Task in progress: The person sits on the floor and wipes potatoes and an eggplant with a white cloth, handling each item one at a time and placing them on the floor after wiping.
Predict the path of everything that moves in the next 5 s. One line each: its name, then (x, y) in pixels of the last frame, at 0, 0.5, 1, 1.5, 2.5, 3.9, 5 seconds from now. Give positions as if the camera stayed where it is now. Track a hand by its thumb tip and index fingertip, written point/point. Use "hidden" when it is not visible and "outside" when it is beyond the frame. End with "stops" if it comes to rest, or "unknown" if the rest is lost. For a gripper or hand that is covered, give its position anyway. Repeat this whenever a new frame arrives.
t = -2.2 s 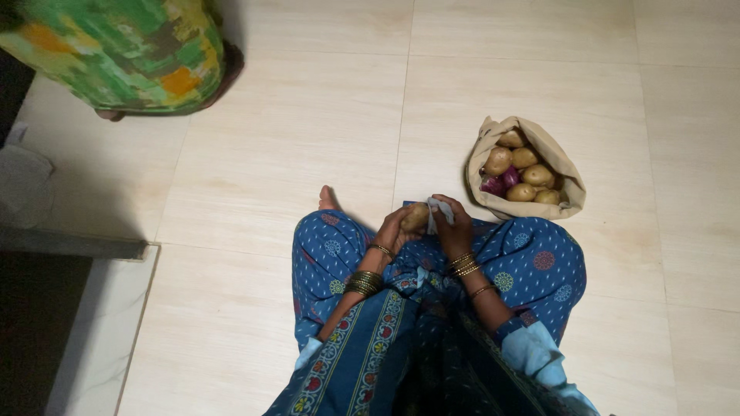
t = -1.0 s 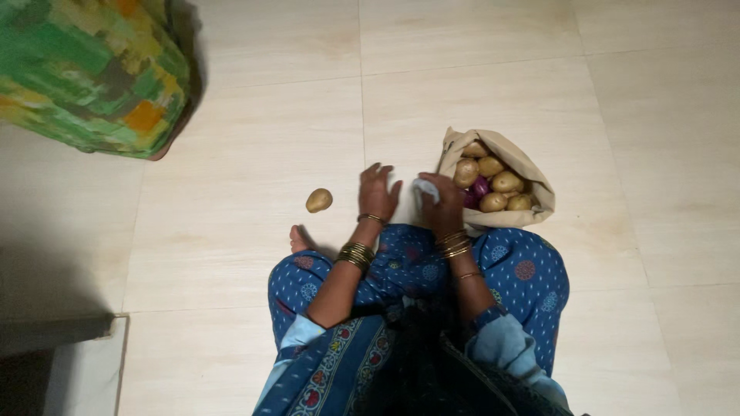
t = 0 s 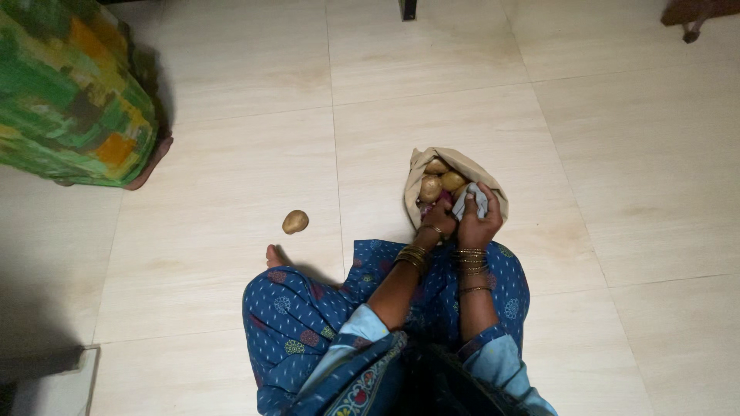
light brown potato: (396, 240) (367, 253) (359, 262) stops
small white cloth: (473, 200) (380, 238) (373, 251) (380, 250) (371, 256) (383, 246) (375, 251)
left hand: (456, 209)/(448, 199) (361, 248)/(368, 241) (360, 263)/(356, 246) (359, 260)/(364, 249) (369, 266)/(368, 247) (360, 257)/(369, 246) (358, 255)/(367, 252)
right hand: (470, 196)/(479, 185) (378, 239)/(375, 225) (372, 255)/(365, 239) (379, 252)/(374, 238) (371, 261)/(363, 246) (378, 246)/(376, 235) (373, 252)/(369, 242)

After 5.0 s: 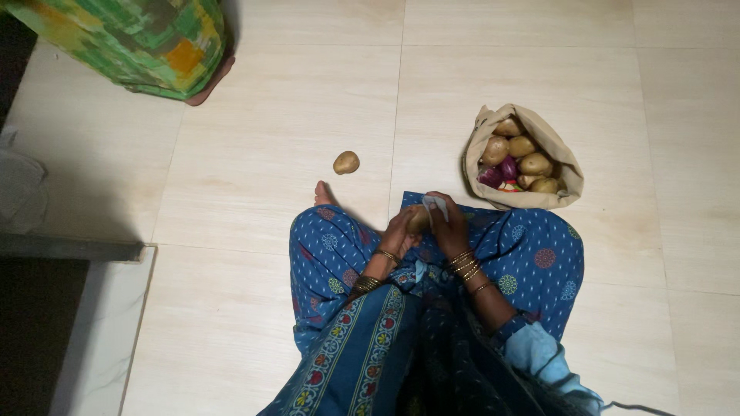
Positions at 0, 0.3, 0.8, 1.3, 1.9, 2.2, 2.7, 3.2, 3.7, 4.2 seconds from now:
light brown potato: (417, 220) (414, 218) (407, 209) (405, 207) (408, 210) (412, 211) stops
small white cloth: (435, 207) (420, 212) (408, 219) (406, 221) (421, 211) (423, 210) (420, 211) (426, 206) (435, 204) (432, 206)
left hand: (412, 209)/(420, 208) (406, 206)/(418, 203) (393, 199)/(412, 202) (391, 198)/(407, 196) (393, 199)/(412, 199) (400, 202)/(412, 200) (412, 215)/(418, 201) (399, 203)/(411, 199) (409, 209)/(418, 201) (403, 203)/(414, 200)
right hand: (433, 207)/(429, 197) (419, 221)/(413, 205) (413, 227)/(401, 212) (414, 232)/(400, 216) (420, 218)/(415, 199) (421, 216)/(417, 200) (421, 222)/(414, 204) (426, 213)/(421, 197) (435, 210)/(431, 191) (433, 212)/(427, 196)

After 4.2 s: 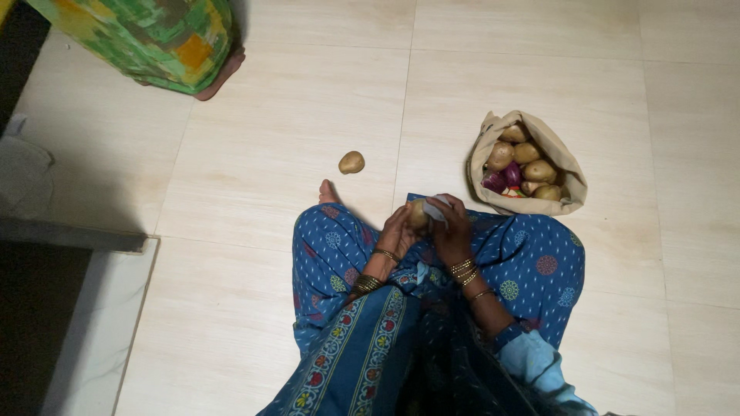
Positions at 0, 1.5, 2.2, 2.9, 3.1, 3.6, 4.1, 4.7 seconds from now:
light brown potato: (419, 215) (423, 221) (416, 211) (408, 206) (418, 214) (410, 207) (405, 207) (412, 207)
small white cloth: (435, 209) (436, 212) (424, 214) (415, 218) (431, 210) (425, 214) (416, 218) (423, 215)
left hand: (406, 205)/(417, 203) (425, 231)/(424, 208) (409, 209)/(416, 199) (400, 203)/(407, 198) (409, 207)/(417, 203) (398, 202)/(408, 203) (400, 201)/(404, 203) (406, 205)/(410, 199)
right hand: (436, 215)/(430, 199) (438, 213)/(430, 201) (423, 219)/(420, 207) (418, 231)/(407, 214) (431, 217)/(426, 200) (426, 221)/(418, 206) (423, 231)/(412, 212) (422, 223)/(417, 208)

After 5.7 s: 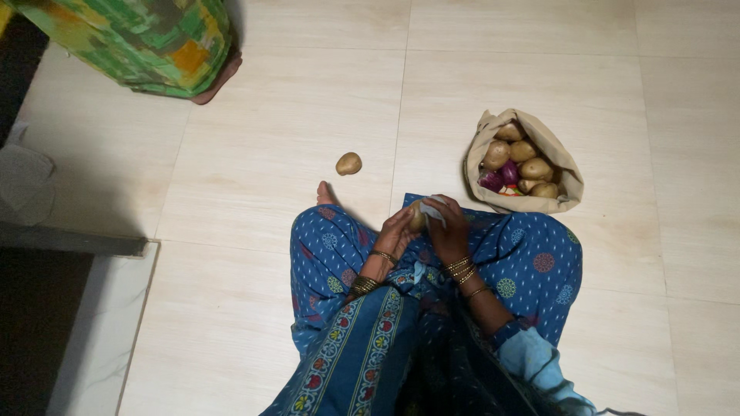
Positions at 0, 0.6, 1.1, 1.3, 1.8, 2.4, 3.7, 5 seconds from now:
left hand: (409, 211)/(418, 206) (400, 209)/(416, 204) (402, 210)/(415, 206) (393, 205)/(409, 201) (401, 208)/(407, 203) (399, 210)/(402, 200) (405, 206)/(418, 209) (407, 211)/(415, 204)
right hand: (434, 217)/(427, 200) (432, 212)/(428, 198) (427, 214)/(423, 202) (418, 218)/(416, 207) (426, 220)/(422, 205) (425, 223)/(419, 207) (427, 220)/(424, 203) (428, 215)/(425, 201)

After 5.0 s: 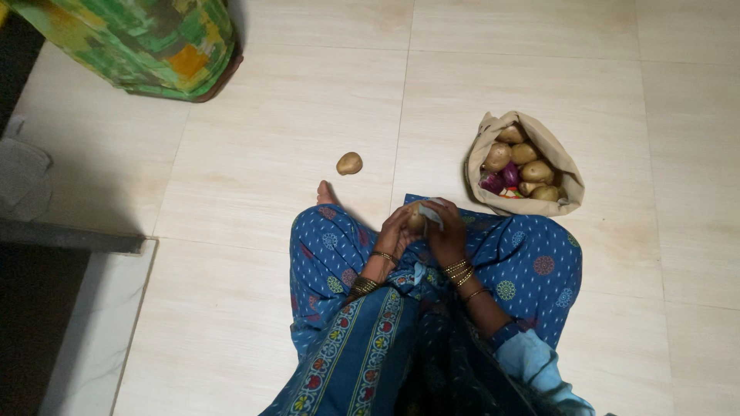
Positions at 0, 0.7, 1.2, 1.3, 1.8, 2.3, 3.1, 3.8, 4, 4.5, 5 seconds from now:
small white cloth: (430, 214) (426, 214) (413, 220) (417, 217) (417, 217) (429, 213) (418, 219) (429, 216) (436, 215) (435, 213) (418, 219)
left hand: (407, 212)/(415, 205) (410, 214)/(417, 204) (393, 202)/(407, 204) (395, 202)/(412, 206) (400, 206)/(408, 201) (404, 207)/(415, 204) (394, 204)/(406, 205) (412, 213)/(419, 211) (407, 210)/(422, 215) (412, 214)/(421, 209) (400, 204)/(413, 203)
right hand: (428, 216)/(425, 202) (426, 221)/(420, 206) (415, 233)/(405, 215) (417, 231)/(410, 212) (418, 228)/(411, 211) (431, 221)/(423, 203) (418, 227)/(412, 212) (426, 220)/(422, 207) (431, 213)/(430, 201) (434, 218)/(430, 200) (423, 228)/(414, 212)

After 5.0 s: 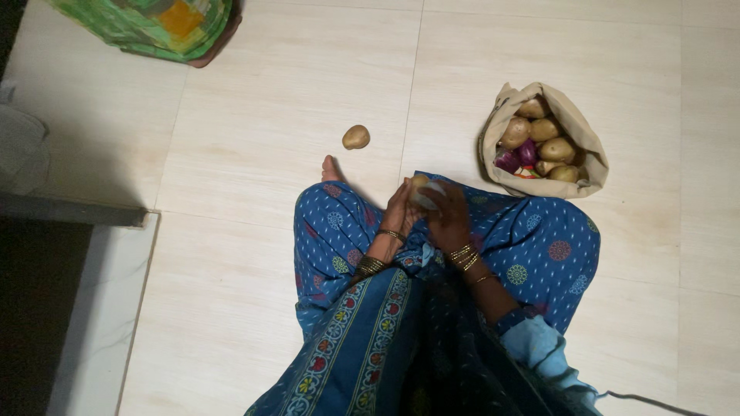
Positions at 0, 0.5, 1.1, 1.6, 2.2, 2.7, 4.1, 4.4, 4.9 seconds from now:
light brown potato: (356, 138) (356, 138) (356, 138) (356, 138) (378, 106) stops
light brown potato: (420, 188) (408, 184) (417, 170) (409, 116) (402, 113) stops
small purple eggplant: (506, 161) (506, 161) (506, 161) (506, 161) (506, 161) (506, 161) (419, 166) stops
small white cloth: (427, 196) (428, 201) (443, 176) (429, 134) (426, 138) (455, 122) (439, 167) stops
left hand: (407, 180)/(421, 179) (398, 176)/(407, 177) (433, 173)/(412, 161) (421, 122)/(408, 102) (385, 120)/(371, 100) (415, 100)/(408, 82) (421, 173)/(424, 171) (416, 165)/(416, 152) (417, 167)/(421, 155)
right hand: (431, 205)/(423, 189) (425, 202)/(425, 187) (436, 171)/(440, 162) (426, 137)/(427, 122) (424, 141)/(422, 128) (450, 124)/(451, 109) (442, 172)/(437, 153) (435, 176)/(430, 156) (437, 177)/(432, 157)

